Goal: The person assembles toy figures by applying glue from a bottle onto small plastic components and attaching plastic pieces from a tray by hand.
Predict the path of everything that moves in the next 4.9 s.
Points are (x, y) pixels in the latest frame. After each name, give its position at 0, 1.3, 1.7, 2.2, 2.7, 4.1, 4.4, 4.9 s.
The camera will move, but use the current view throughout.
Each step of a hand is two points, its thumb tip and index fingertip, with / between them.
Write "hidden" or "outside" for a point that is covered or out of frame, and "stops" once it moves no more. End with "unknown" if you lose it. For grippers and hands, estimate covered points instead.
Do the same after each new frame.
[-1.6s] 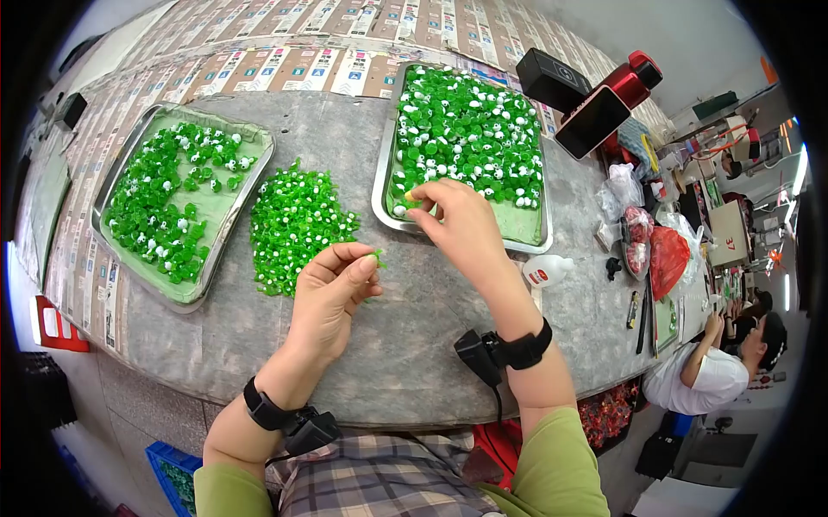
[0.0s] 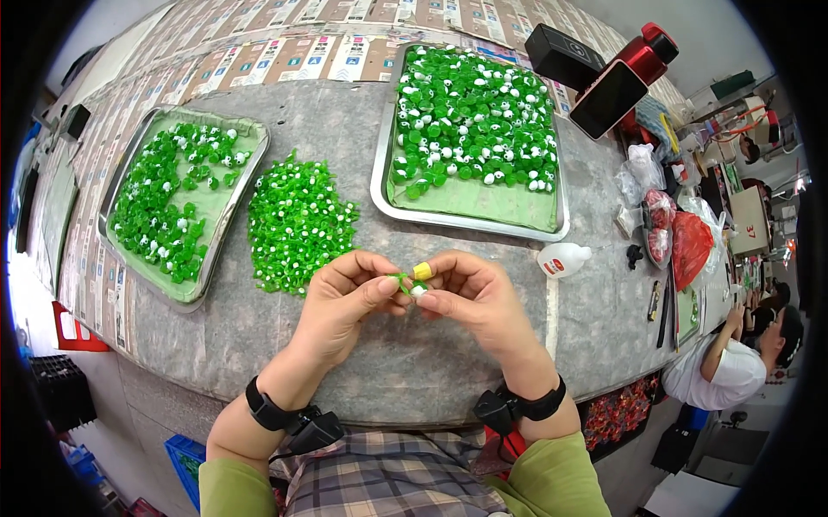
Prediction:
handful of small green plastic parts: hidden hidden hidden (331, 277) (393, 278) (424, 277) stops
left hand: (388, 280)/(392, 270) (407, 303)/(402, 292) (389, 288)/(383, 278) (296, 290)/(291, 247) (380, 299)/(384, 257) (370, 253)/(373, 253) (380, 260)/(387, 251) (376, 253)/(383, 243)
right hand: (426, 295)/(419, 274) (433, 292)/(417, 277) (428, 282)/(414, 260) (433, 269)/(419, 253) (434, 266)/(423, 255) (430, 255)/(437, 246) (440, 255)/(448, 249) (424, 257)/(430, 246)

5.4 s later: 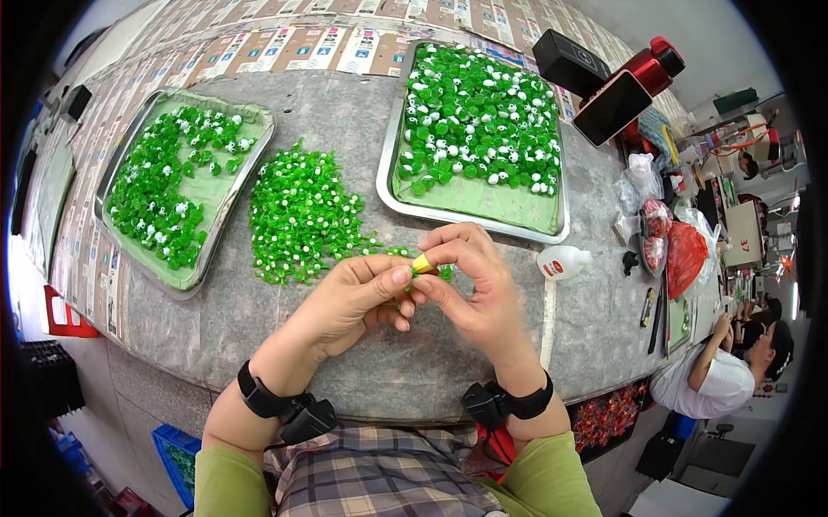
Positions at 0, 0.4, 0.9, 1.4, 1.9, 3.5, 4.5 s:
white glue bottle: (561, 262) (561, 262) (573, 257) (554, 260) (522, 295) (520, 291) (569, 267)
small green plastic stem: (413, 273) (403, 269) (416, 274) (402, 267) hidden hidden (398, 256)
left hand: (402, 269)/(419, 273) (390, 263)/(396, 259) (400, 269)/(406, 262) (389, 264)/(399, 258) unknown
right hand: (424, 279)/(429, 262) (638, 264)/(654, 254) (556, 264)/(572, 248) (556, 295)/(578, 242) (487, 324)/(542, 273) (500, 309)/(540, 271) (603, 254)/(631, 241)

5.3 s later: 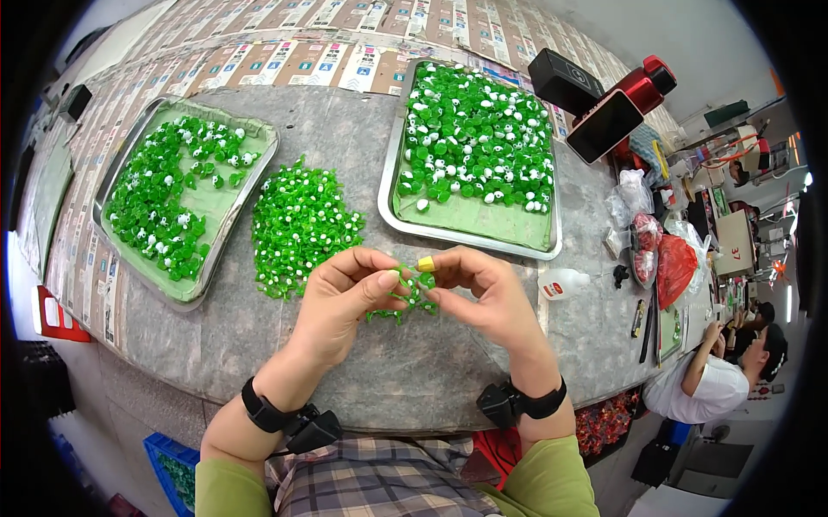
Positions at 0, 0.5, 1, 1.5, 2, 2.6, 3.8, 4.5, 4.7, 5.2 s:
white glue bottle: (563, 283) (563, 283) (563, 283) (563, 283) (563, 283) (563, 283) (563, 283) (561, 280) (585, 271) (537, 303)
small green plastic stem: (404, 275) (411, 285) (417, 287) (417, 294) (418, 289) hidden hidden hidden hidden hidden
small green plastic stem: hidden hidden hidden hidden hidden hidden (424, 287) (406, 275) (412, 283) (404, 280)
left hand: (389, 273)/(393, 265) (399, 282)/(402, 273) (405, 287)/(406, 281) (411, 302)/(408, 292) (408, 293)/(404, 284) (243, 204)/(279, 189) (419, 288)/(422, 281) (396, 276)/(409, 262) (400, 282)/(408, 272) (393, 279)/(400, 276)
right hand: (435, 292)/(429, 268) (436, 304)/(429, 282) (441, 299)/(440, 275) (439, 295)/(425, 273) (448, 282)/(435, 268) (436, 274)/(450, 267) (441, 287)/(441, 279) (554, 290)/(573, 267) (570, 277)/(580, 254) (508, 336)/(553, 284)

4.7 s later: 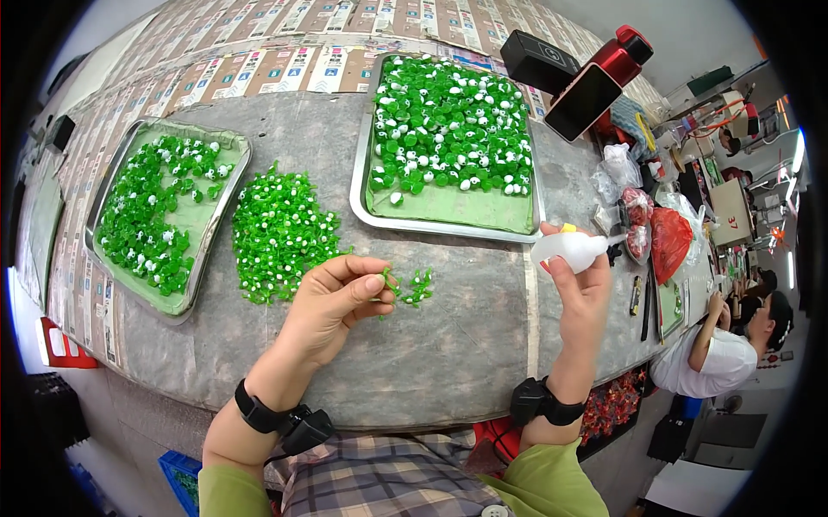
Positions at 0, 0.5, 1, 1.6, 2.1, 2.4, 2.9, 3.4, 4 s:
white glue bottle: (569, 251) (513, 288) (495, 293) (497, 285) (494, 291) (505, 286) (559, 257) (548, 263) (548, 263)
small green plastic stem: (387, 277) (378, 275) (382, 278) (381, 276) (378, 272) (380, 271) (374, 269) (367, 267) (379, 273)
white and green toy figure: (396, 199) (396, 199) (396, 199) (396, 199) (396, 199) (396, 199) (396, 199) (396, 199) (422, 245)
right hand: (551, 258)/(562, 233) (479, 324)/(527, 266) (459, 318)/(507, 273) (470, 308)/(515, 269) (470, 312)/(510, 273) (492, 304)/(527, 264) (552, 262)/(566, 239) (456, 217)/(465, 204) (429, 249)/(418, 228)

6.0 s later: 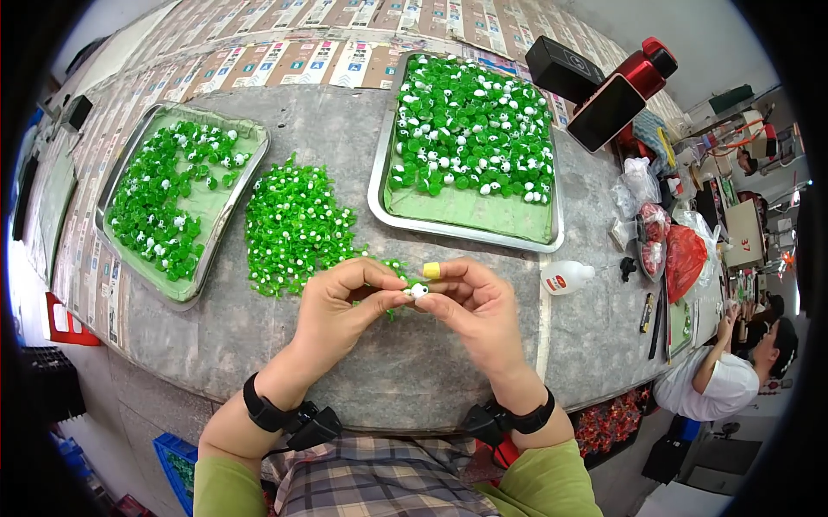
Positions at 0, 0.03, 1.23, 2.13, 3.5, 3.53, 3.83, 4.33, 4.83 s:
white glue bottle: (565, 277) (565, 277) (565, 277) (565, 277) (529, 307) (527, 307) (519, 307) (525, 303) (528, 304)
small green plastic stem: hidden hidden hidden (387, 272) (398, 281) stops
left hand: (402, 296)/(398, 288) (401, 298)/(398, 289) (189, 204)/(214, 182) (380, 276)/(394, 269) (386, 278)/(389, 271) (387, 279)/(390, 273) unknown
right hand: (428, 300)/(424, 279) (428, 298)/(423, 277) (447, 277)/(454, 266) (631, 272)/(642, 258) (520, 338)/(550, 284) (515, 338)/(548, 286) (506, 334)/(539, 289) (514, 325)/(544, 284) (537, 328)/(546, 283)

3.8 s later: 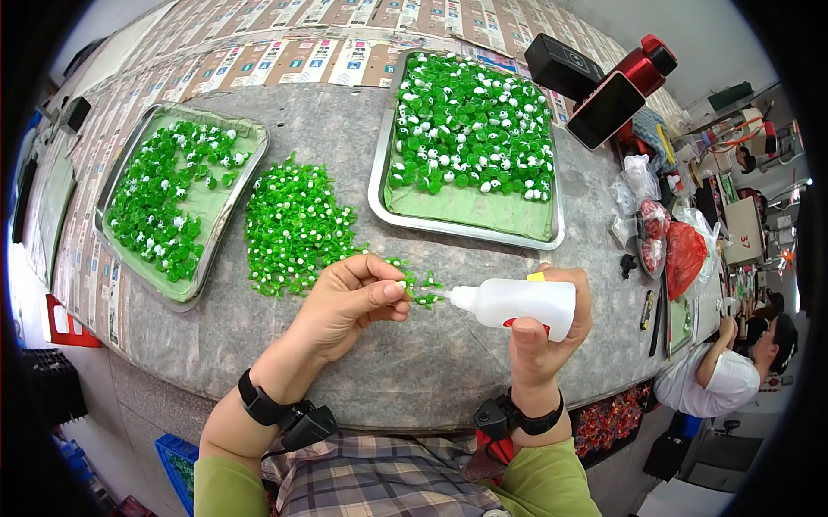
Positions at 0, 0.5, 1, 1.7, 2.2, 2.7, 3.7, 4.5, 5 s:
white glue bottle: (520, 305) (527, 301) (530, 301) (564, 276) stops
right hand: (508, 332)/(540, 287) (516, 323)/(545, 282) (539, 326)/(547, 280) (563, 287)/(577, 257) (565, 275)/(580, 256) (452, 199)/(456, 184) (439, 294)/(437, 269) (431, 297)/(418, 276) (428, 292)/(415, 276)

